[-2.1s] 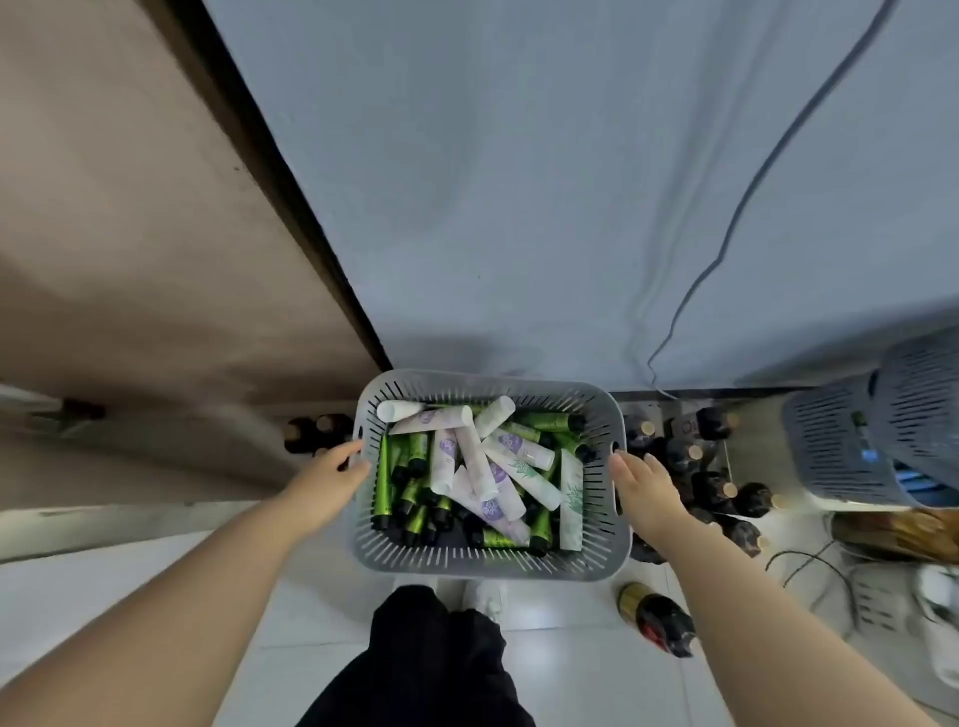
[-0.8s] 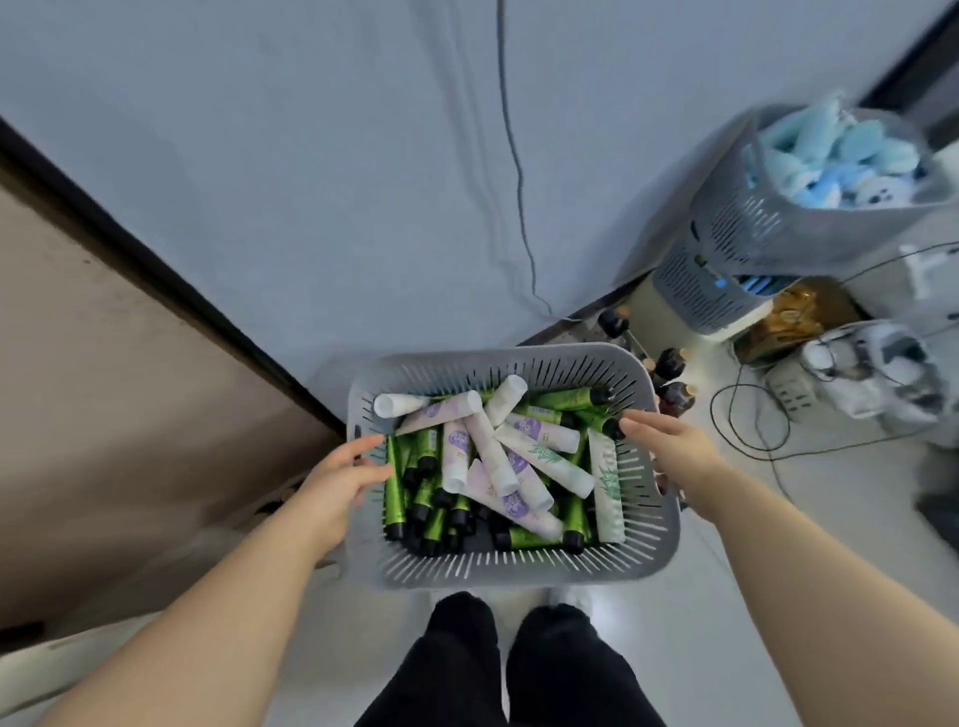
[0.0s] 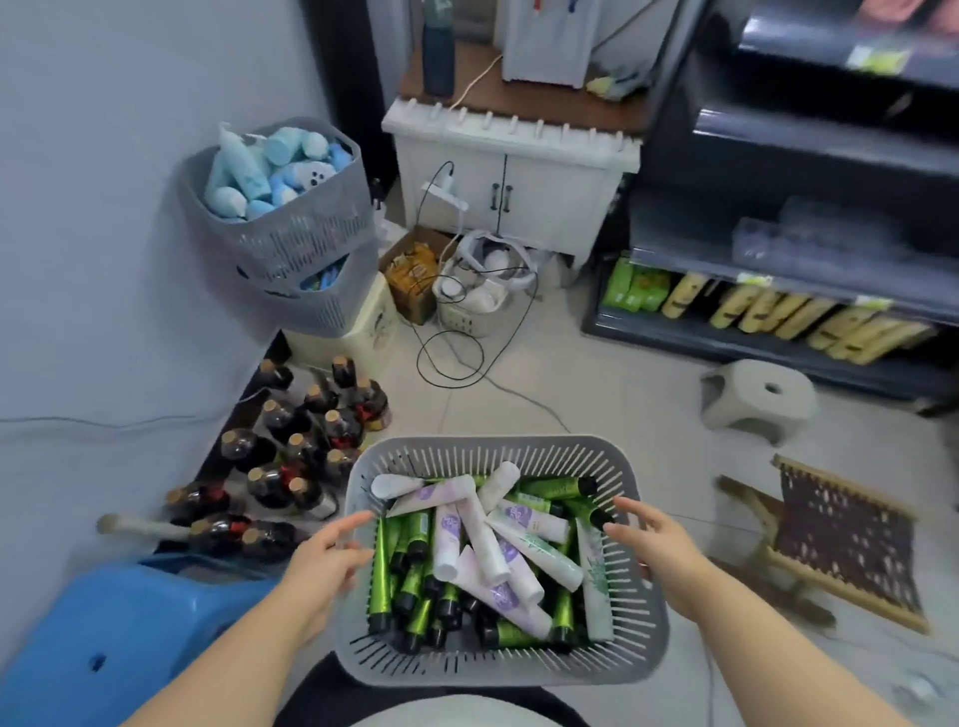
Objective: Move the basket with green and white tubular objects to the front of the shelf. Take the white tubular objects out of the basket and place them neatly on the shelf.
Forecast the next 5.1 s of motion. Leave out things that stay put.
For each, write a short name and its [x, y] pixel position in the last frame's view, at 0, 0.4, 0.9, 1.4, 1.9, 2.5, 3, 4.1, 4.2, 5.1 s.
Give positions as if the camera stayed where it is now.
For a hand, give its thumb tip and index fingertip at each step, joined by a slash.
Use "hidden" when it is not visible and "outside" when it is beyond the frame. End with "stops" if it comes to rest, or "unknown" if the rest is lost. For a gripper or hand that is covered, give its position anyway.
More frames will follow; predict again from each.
gray plastic basket: [502, 559] [642, 500] [701, 356] [796, 301] [910, 256] [928, 244] [940, 249] [894, 312] [879, 317] [837, 358]
left hand: [364, 559]/[370, 517] [509, 454]/[524, 427] [604, 303]/[623, 294] [732, 245]/[754, 229] [831, 219]/[838, 212] [842, 209]/[857, 204] [857, 224]/[865, 220] [827, 288]/[837, 284] [813, 295]/[821, 291] [782, 331]/[792, 333]
right hand: [603, 530]/[607, 500] [760, 514]/[767, 492] [811, 390]/[814, 388] [889, 358]/[888, 361] outside outside outside [958, 331]/[957, 331] [946, 334]/[945, 332] [885, 363]/[903, 375]

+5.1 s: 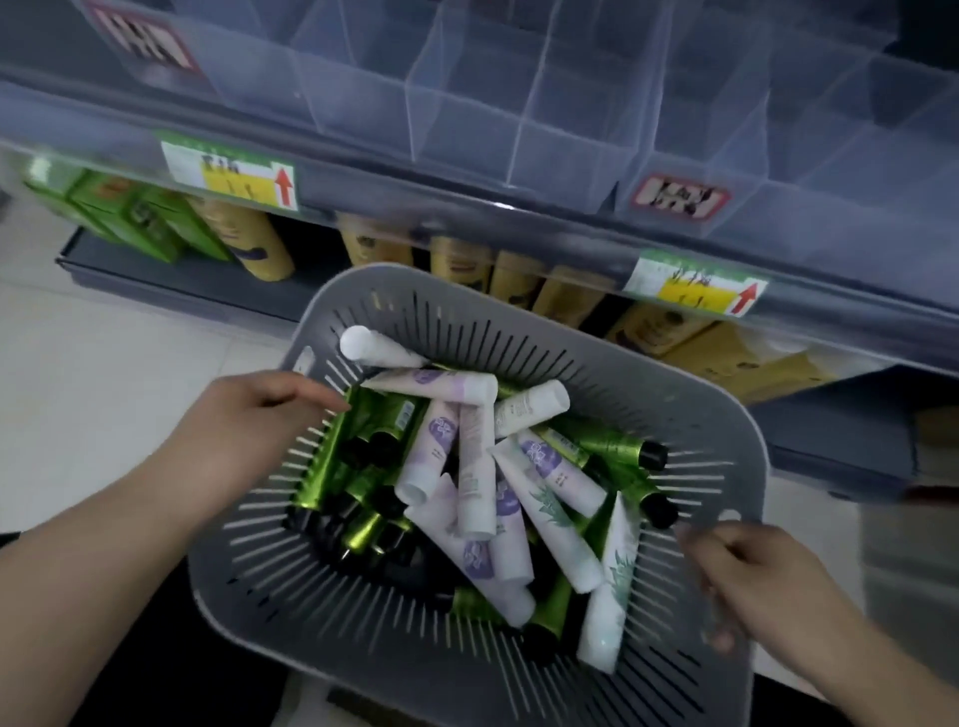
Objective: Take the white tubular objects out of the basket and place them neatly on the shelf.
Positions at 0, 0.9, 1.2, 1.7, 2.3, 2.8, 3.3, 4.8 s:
gray plastic basket: [487, 517] [483, 443] [493, 424] [505, 409] [503, 452] [510, 436] [475, 413] [475, 413]
white tube with green print: [477, 471] [477, 471] [477, 471] [477, 471] [477, 471] [477, 471] [477, 471] [478, 444]
white tube with green print: [548, 514] [548, 514] [548, 514] [548, 514] [548, 514] [548, 514] [548, 514] [579, 457]
left hand: [322, 393]/[351, 403] [334, 460]/[338, 429] [332, 468]/[342, 440] [324, 463]/[347, 449] [328, 424]/[338, 399] [338, 452]/[336, 402] [436, 523]/[436, 494] [512, 481]/[520, 449]
right hand: [670, 527]/[715, 593] [667, 511]/[709, 563] [681, 515]/[713, 554] [687, 523]/[718, 564] [681, 517]/[719, 490] [684, 511]/[727, 480] [571, 539]/[580, 506] [576, 461]/[568, 458]

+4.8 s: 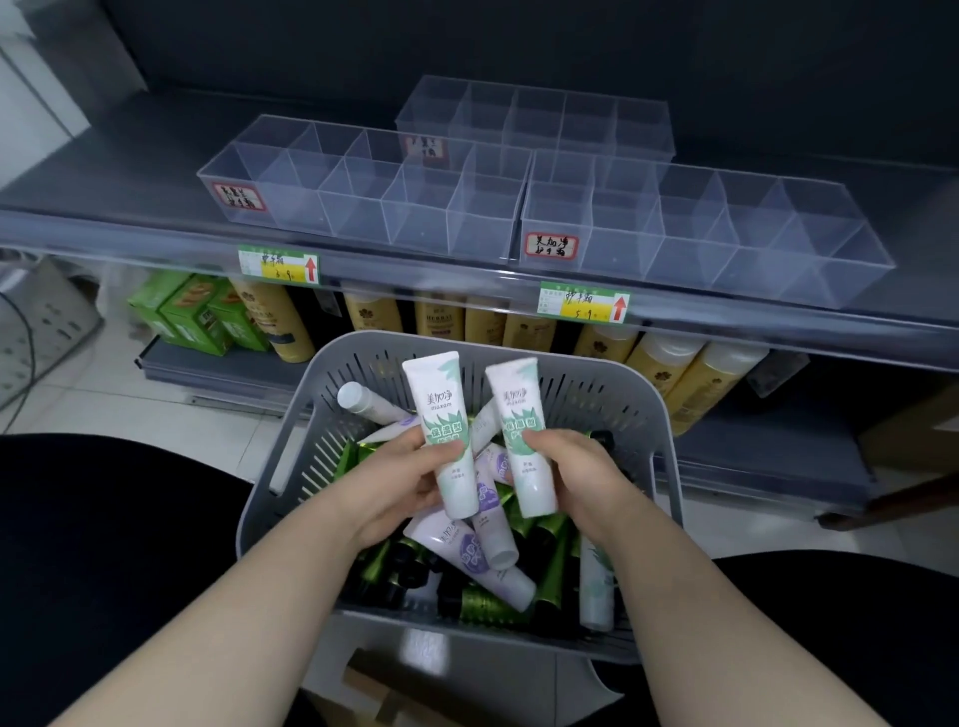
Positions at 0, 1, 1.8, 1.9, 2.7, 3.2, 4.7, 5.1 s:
white tube with green print: [445, 432] [572, 102] [567, 130] stops
white tube with green print: [521, 435] [639, 106] [637, 136] stops
white tube with green print: [596, 582] [596, 582] [596, 582] [596, 582] [596, 582] [596, 582] [561, 461] [570, 472]
white tube with green print: [484, 424] [484, 424] [484, 424] [484, 424] [484, 424] [484, 424] [494, 420] [504, 423]
left hand: [468, 448]/[475, 430] [581, 137]/[570, 104] [547, 110]/[530, 40] [543, 158]/[538, 87] [419, 495]/[433, 460] [410, 491]/[423, 462] [485, 421]/[501, 390] [500, 432]/[499, 405]
right hand: [518, 435]/[516, 440] [622, 127]/[637, 104] [639, 140]/[697, 33] [619, 165]/[660, 62] [570, 499]/[566, 469] [595, 519]/[574, 490] [572, 419]/[581, 430] [573, 431]/[589, 439]

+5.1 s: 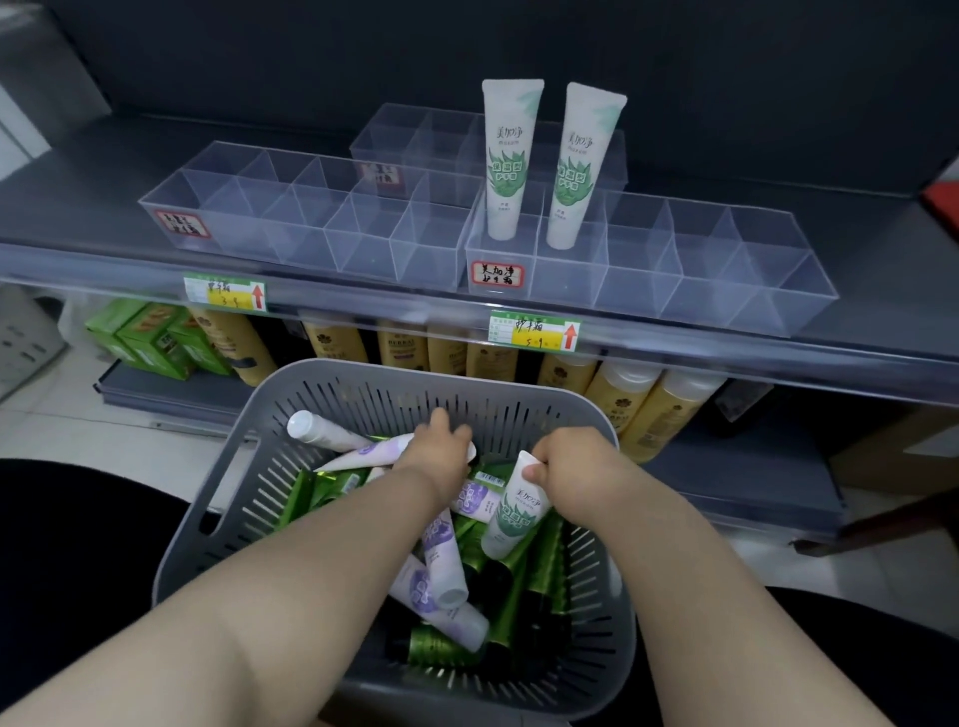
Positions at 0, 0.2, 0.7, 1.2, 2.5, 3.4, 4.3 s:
white tube with green print: [518, 507] [518, 505] [514, 513] [517, 512] [746, 105] [721, 180] [716, 185]
white tube with green print: [463, 451] [415, 451] [403, 536] [409, 557] [618, 125] [659, 177] [656, 176]
left hand: [457, 461]/[458, 432] [457, 429]/[446, 403] [413, 506]/[413, 492] [427, 510]/[426, 461] [667, 1]/[667, 9] [686, 85]/[702, 53] [447, 268]/[513, 218]
right hand: [522, 464]/[541, 471] [521, 462]/[541, 471] [516, 475]/[535, 481] [523, 467]/[535, 473] [792, 12]/[790, 28] [749, 110]/[741, 83] [589, 109]/[570, 87]

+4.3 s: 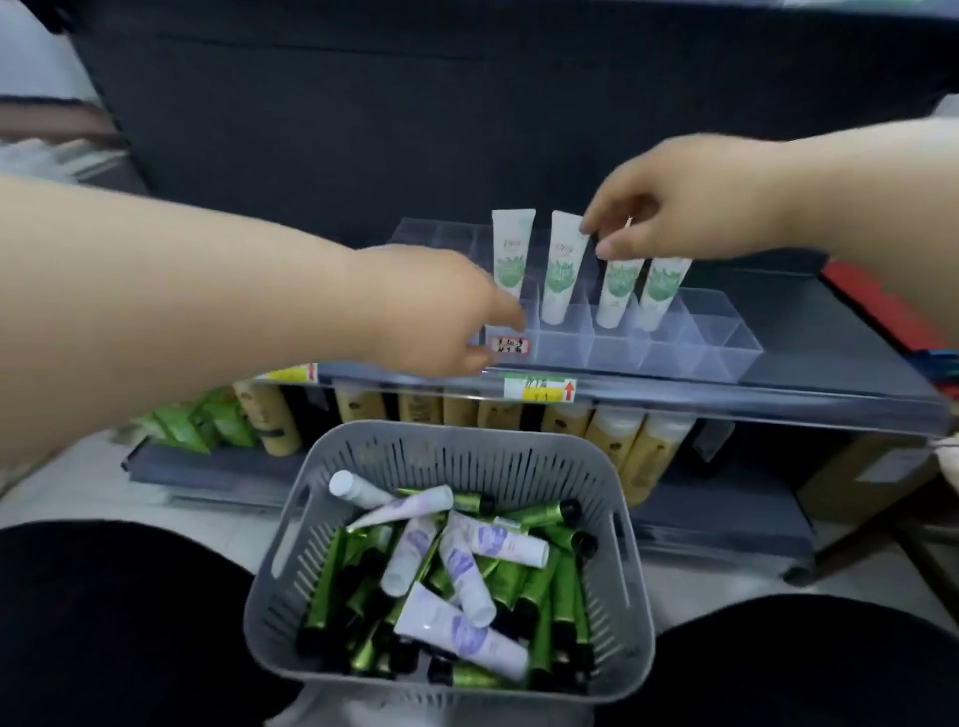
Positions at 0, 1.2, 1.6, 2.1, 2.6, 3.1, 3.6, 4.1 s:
white tube with green print: hidden [347, 481] [424, 532] [456, 514] [520, 537] [535, 539] [534, 529] [514, 564]
white tube with purple print: [409, 555] [409, 555] [409, 555] [409, 555] [409, 555] [413, 553] [454, 541] [480, 620]
left hand: [505, 343]/[539, 310] [330, 437]/[357, 427] [352, 455]/[381, 439] [373, 493]/[394, 484] [376, 512]/[398, 503] [430, 549]/[412, 534] [451, 543]/[454, 536] [484, 576]/[487, 549]
right hand: [587, 252]/[572, 237] [333, 501]/[344, 480] [475, 570]/[429, 540] [457, 522]/[470, 492] [514, 530]/[520, 516] [535, 527]/[529, 524] [535, 507]/[533, 501] [512, 542]/[506, 541]

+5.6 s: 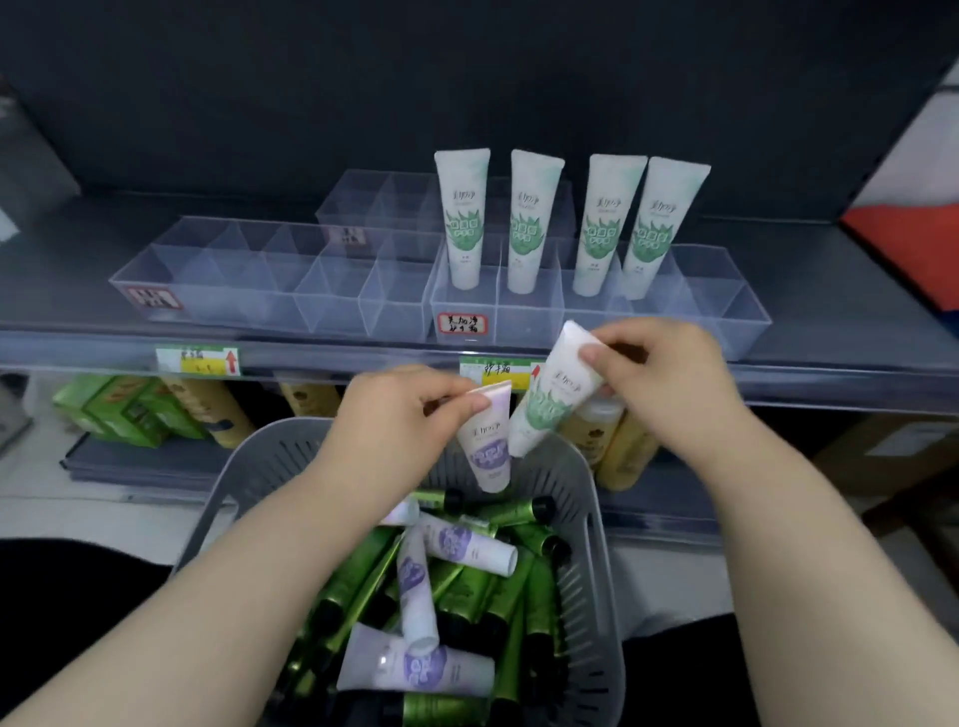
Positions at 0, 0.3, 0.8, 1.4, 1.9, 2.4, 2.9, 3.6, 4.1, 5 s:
white tube with green print: [556, 388] [719, 196] [753, 205] [710, 214] stops
white tube with purple print: [487, 438] [587, 273] [708, 204] [739, 191] [742, 272] stops
white tube with purple print: [468, 546] [468, 546] [468, 546] [468, 546] [468, 546] [468, 546] [468, 546] [468, 546] [468, 546] [459, 570]
left hand: [481, 394]/[479, 384] [591, 208]/[602, 200] [719, 137]/[728, 137] [753, 122]/[767, 121] [790, 207]/[776, 191] [725, 202]/[726, 165] [621, 267]/[631, 202] [466, 407]/[473, 345] [386, 578]/[389, 562] [422, 576]/[408, 589]
right hand: [583, 342]/[571, 348] [801, 122]/[796, 114] [808, 142]/[797, 131] [794, 190]/[771, 139] [853, 186]/[806, 143] [811, 146]/[779, 110] [692, 284]/[665, 245] [498, 412]/[476, 365] [465, 557]/[455, 526] [459, 593]/[470, 589]

